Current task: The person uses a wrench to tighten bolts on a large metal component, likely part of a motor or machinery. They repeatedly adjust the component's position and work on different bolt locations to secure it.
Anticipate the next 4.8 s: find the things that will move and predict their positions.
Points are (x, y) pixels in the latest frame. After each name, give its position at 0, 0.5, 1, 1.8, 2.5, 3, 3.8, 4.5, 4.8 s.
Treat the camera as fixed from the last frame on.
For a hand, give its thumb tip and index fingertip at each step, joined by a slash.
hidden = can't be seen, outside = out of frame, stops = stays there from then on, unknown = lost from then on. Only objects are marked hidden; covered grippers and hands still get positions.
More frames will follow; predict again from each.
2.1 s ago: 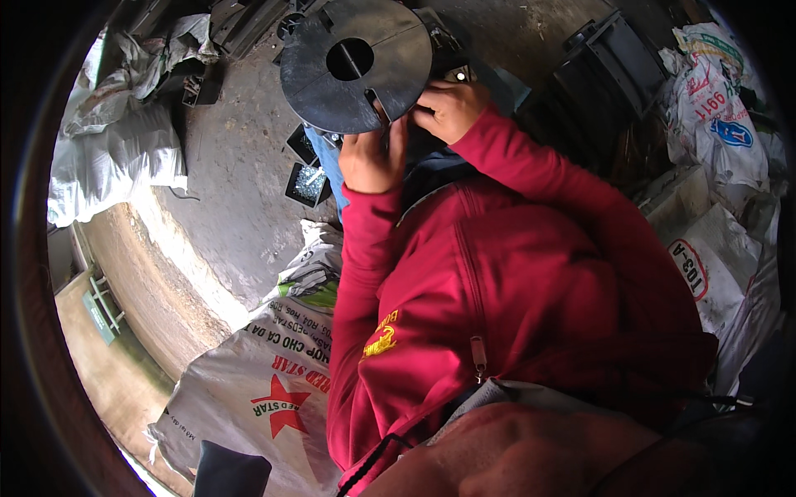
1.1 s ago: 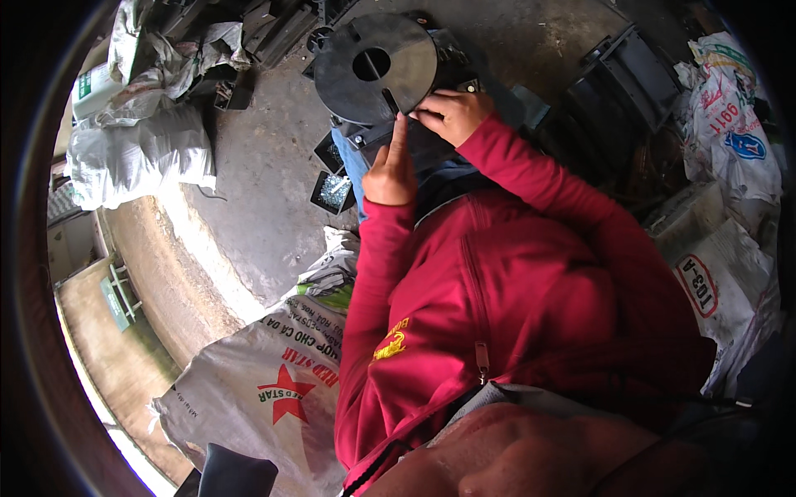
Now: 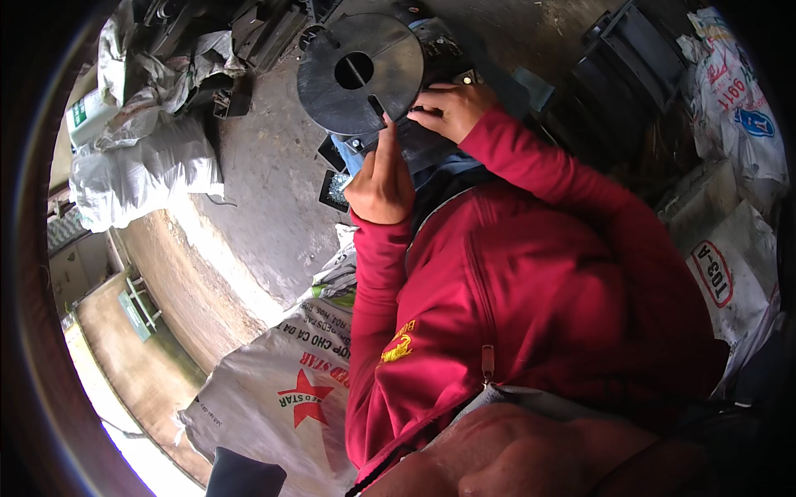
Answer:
black housing with round slotted disc: (386, 87) (380, 88) (379, 88) (378, 87) (383, 96) (374, 103) (369, 101) (378, 96) (378, 96)
small silver wrench: hidden hidden hidden (388, 123) (390, 122) (391, 121) (394, 126) (387, 157) (383, 147)
left hand: (393, 147)/(389, 115) (384, 146)/(373, 117) (385, 146)/(377, 117) (375, 147)/(371, 117) (390, 153)/(381, 120) (383, 158)/(383, 125) (388, 158)/(385, 128) (388, 199)/(395, 177) (379, 170)/(370, 137)
right hand: (413, 116)/(413, 106) (410, 114)/(412, 108) (406, 112)/(406, 106) (434, 119)/(433, 97) (456, 106)/(427, 46) (452, 109)/(424, 47) (450, 100)/(425, 38) (454, 104)/(426, 43) (455, 106)/(427, 43)

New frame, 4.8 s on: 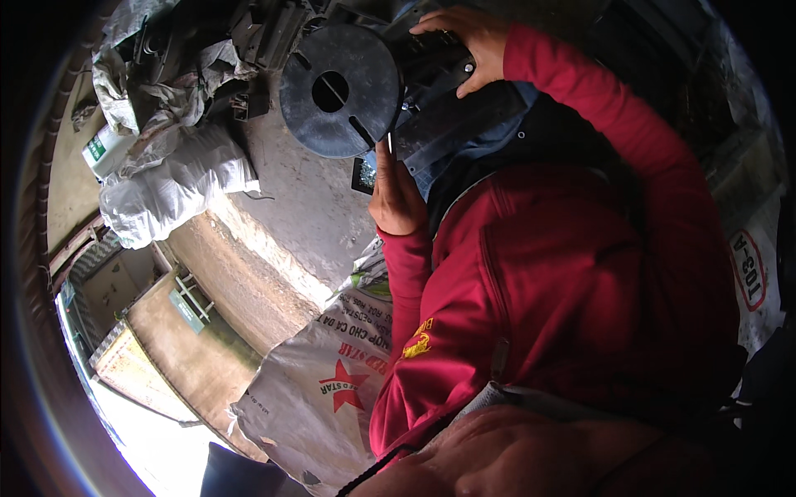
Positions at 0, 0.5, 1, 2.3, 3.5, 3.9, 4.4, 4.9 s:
small silver wrench: (391, 147) (401, 114) hidden hidden hidden (417, 129) (403, 139) (390, 149)
left hand: (391, 169)/(374, 140) (402, 150)/(393, 118) (385, 159)/(372, 134) (388, 155)/(378, 127) (385, 155)/(365, 133) (403, 160)/(397, 129) (394, 164)/(380, 138) (395, 168)/(375, 141)
right hand: (462, 90)/(416, 30) (460, 87)/(414, 28) (462, 91)/(416, 30) (462, 92)/(415, 30) (463, 90)/(416, 30) (462, 92)/(415, 32) (462, 90)/(416, 31) (450, 111)/(438, 97)

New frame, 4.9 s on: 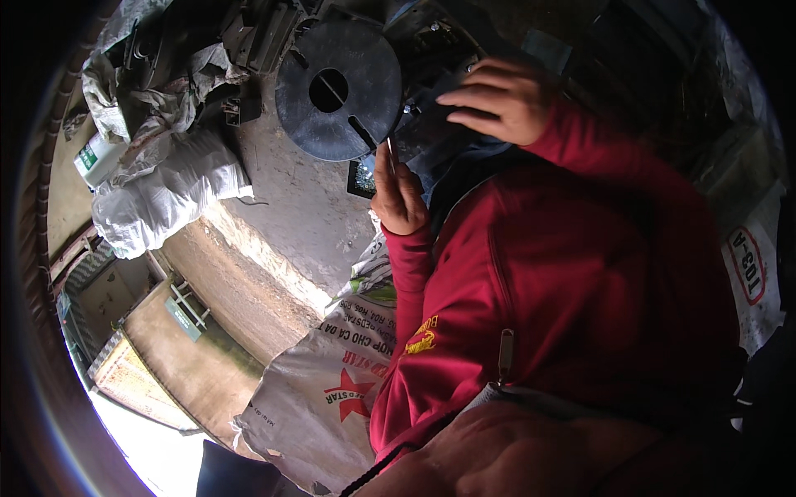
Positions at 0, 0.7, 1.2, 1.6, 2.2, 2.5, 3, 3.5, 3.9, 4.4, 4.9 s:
small silver wrench: (392, 152) (412, 133) (409, 133) (406, 133) (398, 139) (395, 142) hidden hidden hidden (409, 123) (405, 121)
left hand: (397, 171)/(376, 144) (412, 163)/(397, 136) (403, 159)/(389, 133) (411, 162)/(392, 134) (394, 164)/(373, 139) (400, 173)/(381, 142) (401, 166)/(384, 142) (394, 163)/(376, 138) (400, 161)/(386, 136) (411, 158)/(397, 131) (404, 152)/(389, 126)
right hand: (455, 113)/(444, 98) (419, 111)/(417, 104) (418, 113)/(417, 103) (418, 117)/(412, 100) stops

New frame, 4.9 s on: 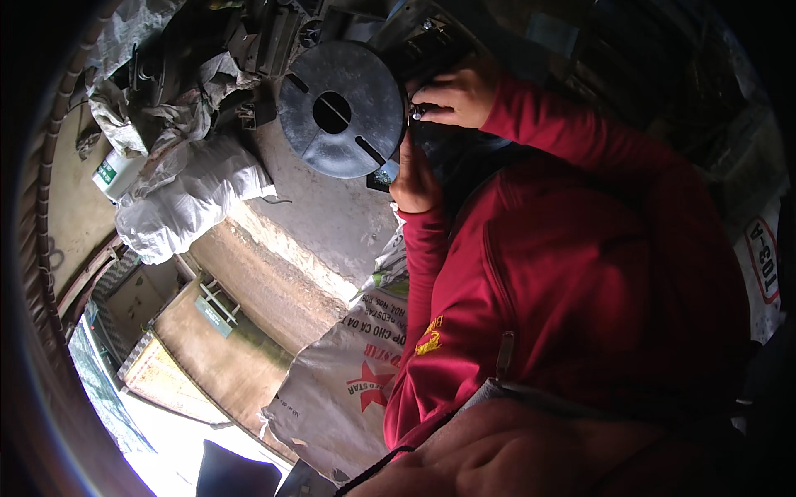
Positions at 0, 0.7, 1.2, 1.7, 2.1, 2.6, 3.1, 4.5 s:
left hand: (412, 154)/(393, 130) (406, 171)/(386, 146) (400, 175)/(371, 155) (410, 165)/(395, 138) (401, 170)/(386, 144) (414, 166)/(396, 139) (400, 182)/(376, 158) (407, 164)/(389, 138)

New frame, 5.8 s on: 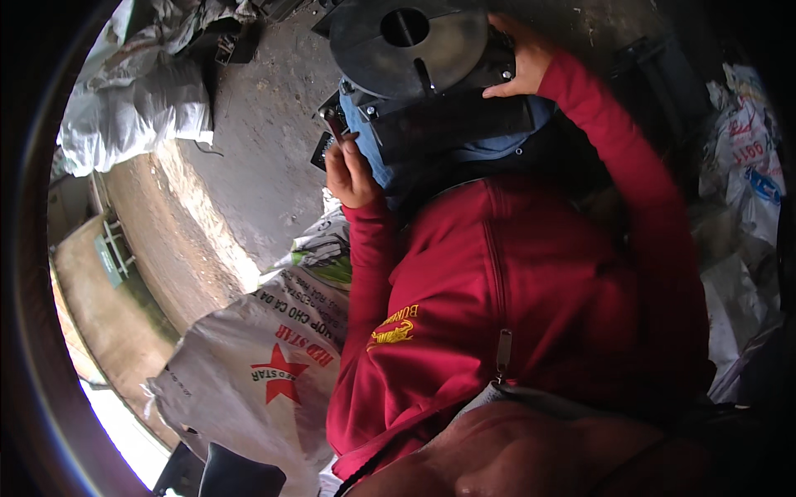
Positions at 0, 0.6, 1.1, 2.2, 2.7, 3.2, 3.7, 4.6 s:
black housing with round slotted disc: (423, 72) (414, 29) (416, 31) (417, 41) (422, 40) (426, 40) (422, 38) (416, 41)
small silver wrench: (335, 130) (285, 115) (380, 57) (399, 64) (422, 67) (396, 63) (412, 65) (398, 72)
left hand: (348, 141)/(355, 134) (296, 134)/(287, 114) (376, 113)/(367, 72) (397, 110)/(395, 74) (411, 116)/(417, 79) (394, 113)/(393, 76) (399, 115)/(403, 78) (396, 120)/(393, 88)
right hand: (488, 86)/(481, 16) (476, 48)/outside (478, 62)/(456, 8) (475, 74)/(461, 11) (475, 69)/(466, 3) (478, 72)/(466, 14) (476, 72)/(467, 10) (477, 72)/(463, 4)

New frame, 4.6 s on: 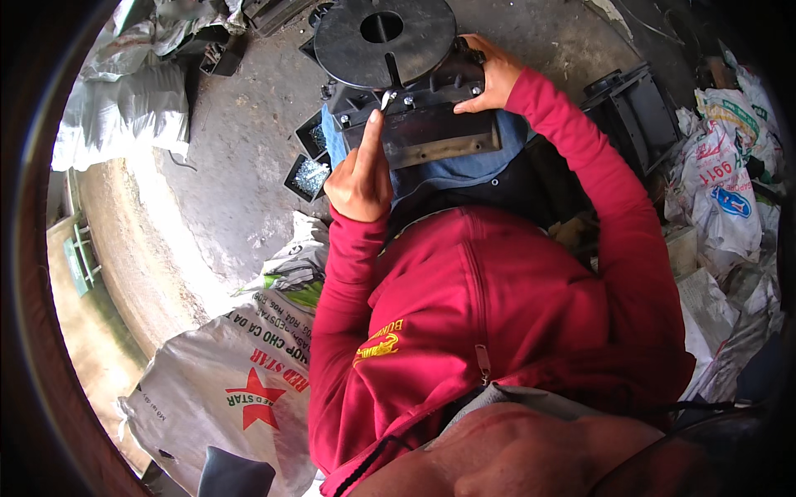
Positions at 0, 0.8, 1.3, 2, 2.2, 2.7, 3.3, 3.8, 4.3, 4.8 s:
small silver wrench: (384, 102) (419, 122) (394, 100) (397, 97) (378, 100) (400, 100) (406, 93) (404, 103) (401, 103) (407, 105)
left hand: (377, 149)/(380, 118) (379, 149)/(393, 117) (372, 144)/(380, 109) (376, 142)/(385, 107) (373, 137)/(376, 104) (382, 140)/(388, 108) (381, 138)/(392, 103) (376, 146)/(389, 112) stops

